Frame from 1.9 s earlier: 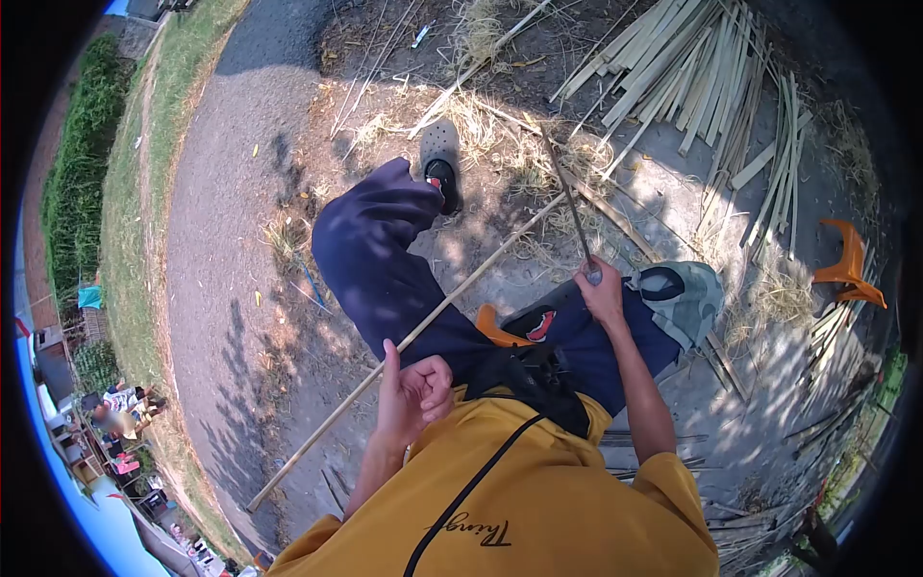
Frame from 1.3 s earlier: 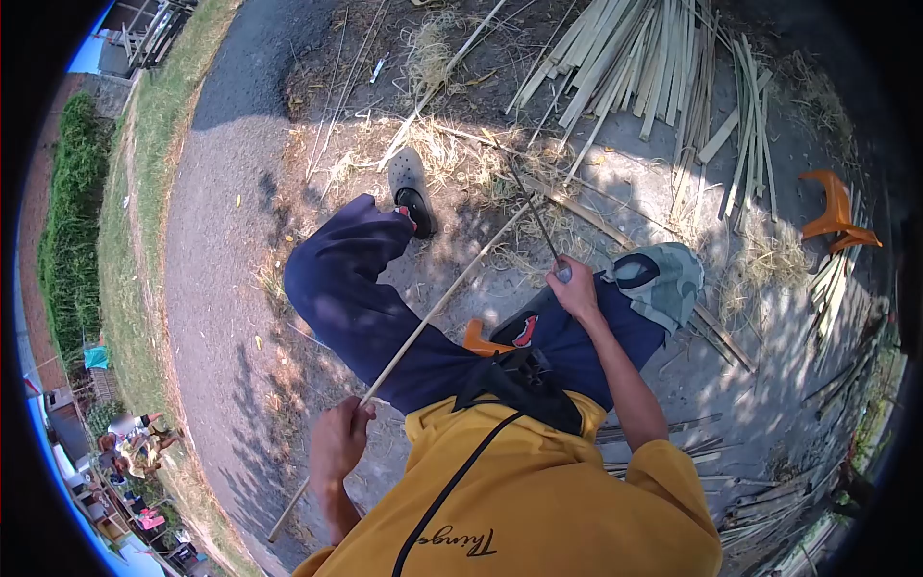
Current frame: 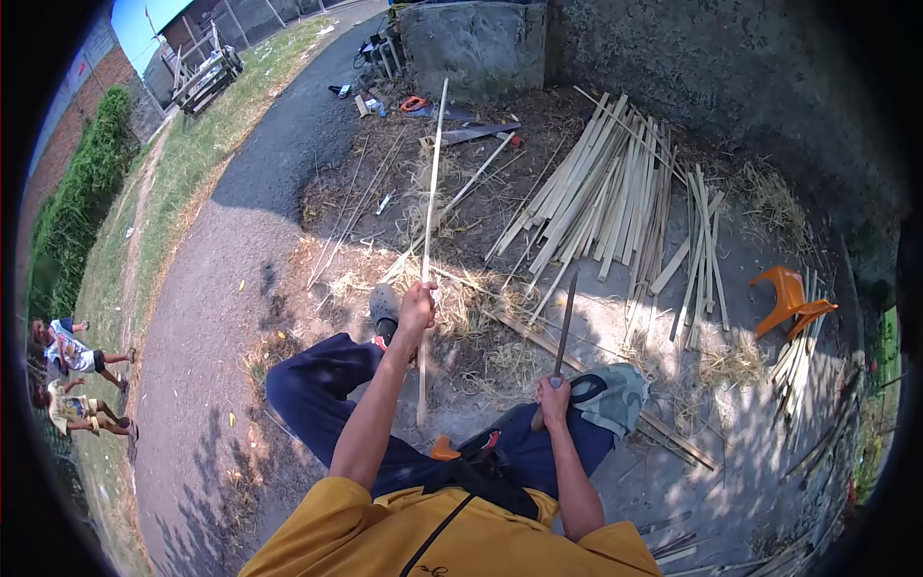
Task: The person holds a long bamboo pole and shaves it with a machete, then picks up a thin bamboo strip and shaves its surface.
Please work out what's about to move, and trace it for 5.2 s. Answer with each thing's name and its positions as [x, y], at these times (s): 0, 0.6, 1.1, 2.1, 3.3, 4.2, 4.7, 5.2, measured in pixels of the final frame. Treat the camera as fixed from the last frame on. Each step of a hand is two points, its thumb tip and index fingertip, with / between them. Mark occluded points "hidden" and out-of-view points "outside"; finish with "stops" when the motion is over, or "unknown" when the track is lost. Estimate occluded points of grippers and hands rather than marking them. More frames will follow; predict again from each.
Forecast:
long thin bamboo strip: [428, 248] [450, 318] [462, 342] [467, 342] [473, 345] [475, 344] [470, 349] [463, 350]
machete: [562, 343] [556, 345] [480, 337] [466, 346] [485, 341] [469, 360] [476, 343] [467, 335]
left hand: [428, 286]/[438, 290] [449, 320]/[460, 321] [463, 379]/[469, 386] [469, 385]/[472, 395] [478, 391]/[479, 399] [478, 384]/[483, 390] [473, 387]/[477, 393] [469, 388]/[473, 393]
right hand: [541, 374]/[544, 378] [539, 372]/[541, 377] [505, 376]/[514, 367] [494, 376]/[499, 370] [502, 378]/[507, 372] [500, 389]/[505, 381] [500, 378]/[508, 375] [493, 377]/[499, 373]

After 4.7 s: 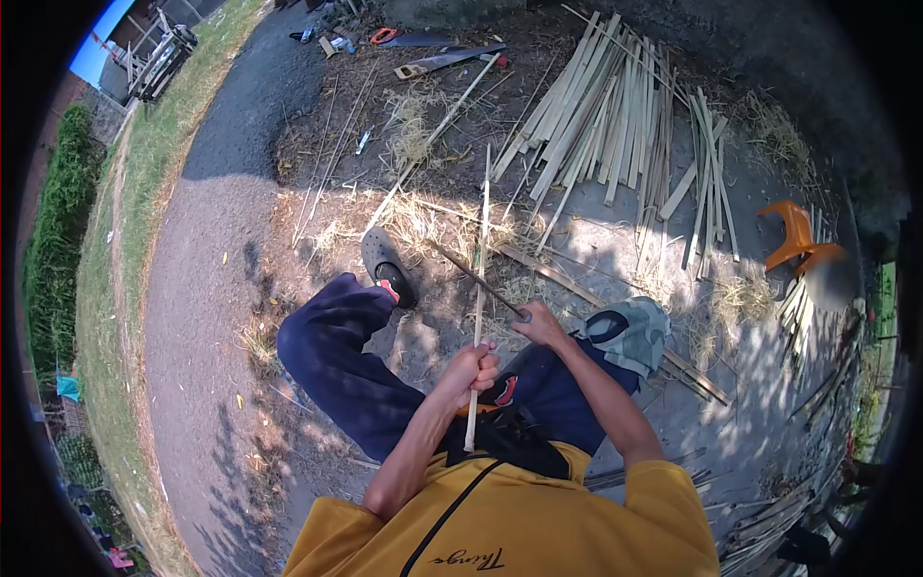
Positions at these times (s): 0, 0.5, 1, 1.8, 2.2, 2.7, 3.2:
long thin bamboo strip: [480, 296] [472, 298] [475, 294] [348, 180] [319, 71] [520, 235] [546, 213]
machete: [483, 284] [472, 277] [504, 269] [589, 276] [600, 289] [619, 317] [625, 310]
left hand: [487, 338]/[493, 345] [483, 340]/[489, 346] [483, 341]/[491, 342] [219, 139]/[322, 129] unknown
right hand: [513, 322]/[521, 317] [505, 321]/[511, 315] [519, 311]/[523, 315] [577, 329]/[582, 330] [586, 351]/[590, 355] [602, 377]/[606, 378] [599, 374]/[601, 378]

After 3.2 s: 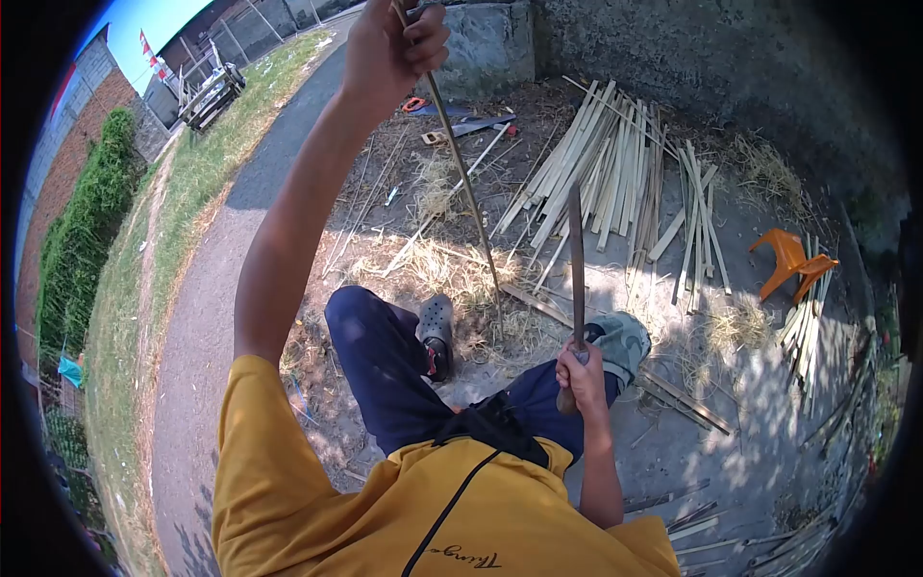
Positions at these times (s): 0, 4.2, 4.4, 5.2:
long thin bamboo strip: [456, 151] hidden [473, 170] [413, 176]
machete: [578, 288] hidden [506, 233] [562, 283]

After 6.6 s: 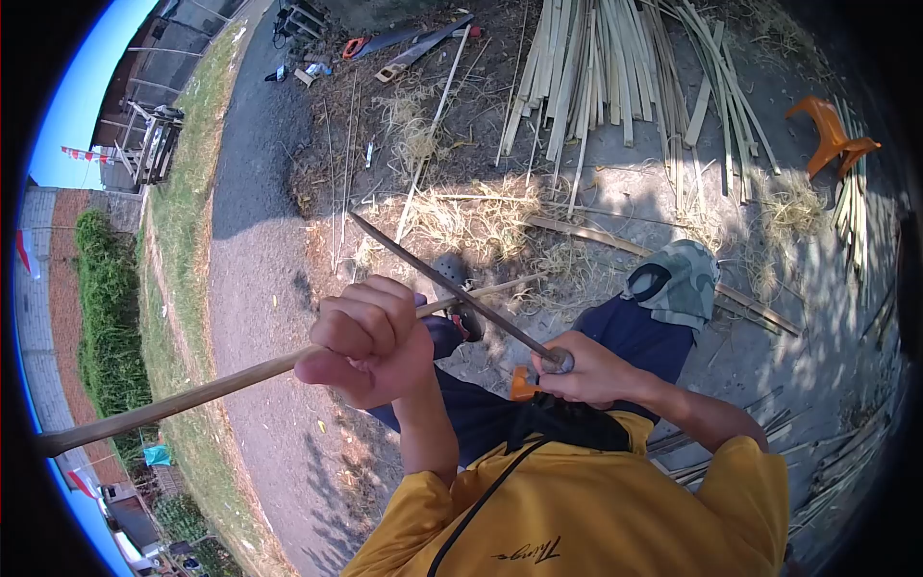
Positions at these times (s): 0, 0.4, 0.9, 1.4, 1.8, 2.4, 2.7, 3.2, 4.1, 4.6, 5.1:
long thin bamboo strip: [346, 343] [375, 323] [372, 315] [372, 302] [338, 278] [336, 326] [357, 388] [379, 406] [395, 412] [372, 407] [329, 434]
machete: [464, 297] [462, 288] [436, 297] [471, 281] [497, 259] [558, 243] [542, 239] [548, 264] [547, 260] [548, 229] [575, 214]
left hand: [281, 374]/[354, 352] [291, 376]/[365, 346] [286, 368]/[359, 340] [282, 354]/[358, 330] [268, 310]/[332, 301] [368, 309]/[364, 293] [372, 372]/[363, 365] [402, 419]/[396, 434] [425, 365]/[423, 361] [396, 386]/[382, 387] [353, 402]/[342, 402]
right hand: [540, 383]/[554, 380] [543, 369]/[554, 368] [535, 382]/[545, 374] [543, 349]/[553, 346] [551, 301]/[558, 295] [572, 284]/[581, 282] [558, 280]/[570, 279] [565, 296]/[574, 286] [571, 293]/[574, 286] [561, 268]/[570, 268] [580, 260]/[586, 264]

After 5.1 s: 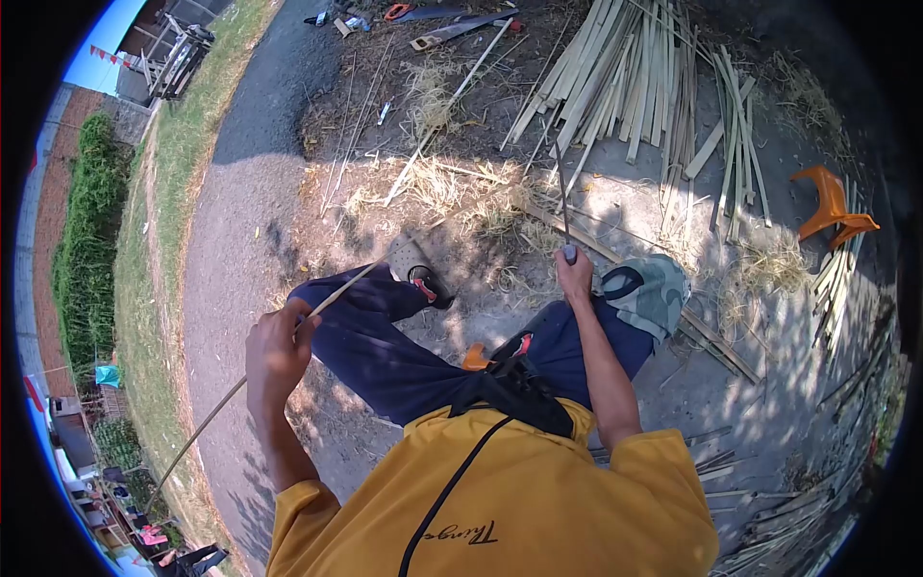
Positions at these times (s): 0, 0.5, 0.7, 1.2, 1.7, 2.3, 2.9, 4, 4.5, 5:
long thin bamboo strip: [284, 339] [306, 291] [341, 311] [310, 345] [309, 343] [311, 335] [312, 326] [313, 316] [316, 307] [311, 307]
machete: [564, 205] [582, 219] [589, 221] [573, 207] [533, 206] [544, 210] [526, 213] [539, 209] [552, 196] [549, 201]
left hand: [316, 312]/[305, 311] [309, 293]/[308, 299] [341, 311]/[338, 315] [308, 345]/[315, 347] [307, 345]/[319, 349] [309, 339]/[322, 343] [310, 337]/[323, 341] [312, 330]/[326, 337] [316, 327]/[328, 333] [310, 333]/[324, 341]
right hand: [559, 247]/[564, 253] [571, 245]/[578, 250] [576, 248]/[581, 255] [558, 232]/[561, 243] [529, 242]/[534, 247] [536, 249]/[541, 254] [522, 257]/[525, 255] [533, 262]/[536, 257] [539, 255]/[544, 248] [538, 257]/[543, 250]

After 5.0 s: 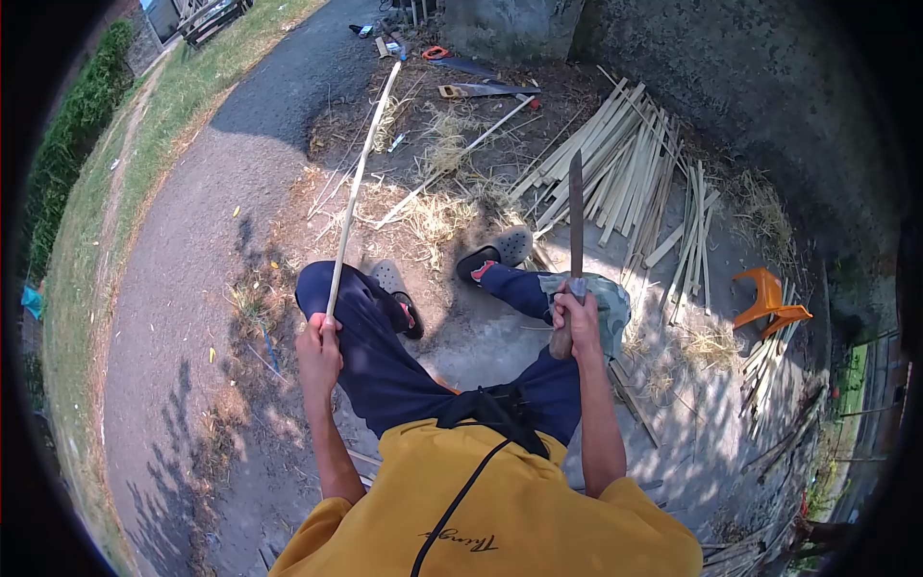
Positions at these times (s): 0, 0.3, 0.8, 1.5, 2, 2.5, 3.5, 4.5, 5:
long thin bamboo strip: [335, 288] [339, 286] [342, 287] [336, 289] [335, 292] [344, 288] [455, 329] [471, 340] [474, 343]
machete: [577, 251] [582, 253] [583, 252] [570, 238] [576, 248] [605, 248] [473, 293] [469, 308] [465, 324]
left hand: [327, 314]/[337, 327] [330, 311]/[341, 325] [337, 308]/[346, 322] [328, 318]/[339, 330] [328, 320]/[338, 332] [335, 311]/[342, 319] [456, 327]/[457, 336] [465, 342]/[467, 346] [470, 345]/[477, 353]
right hand: [560, 291]/[562, 288] [562, 294]/[564, 289] [565, 294]/[566, 289] [555, 291]/[557, 284] [558, 297]/[561, 289] [582, 302]/[585, 295] [499, 325]/[505, 319] [503, 340]/[507, 335] [503, 356]/[501, 342]

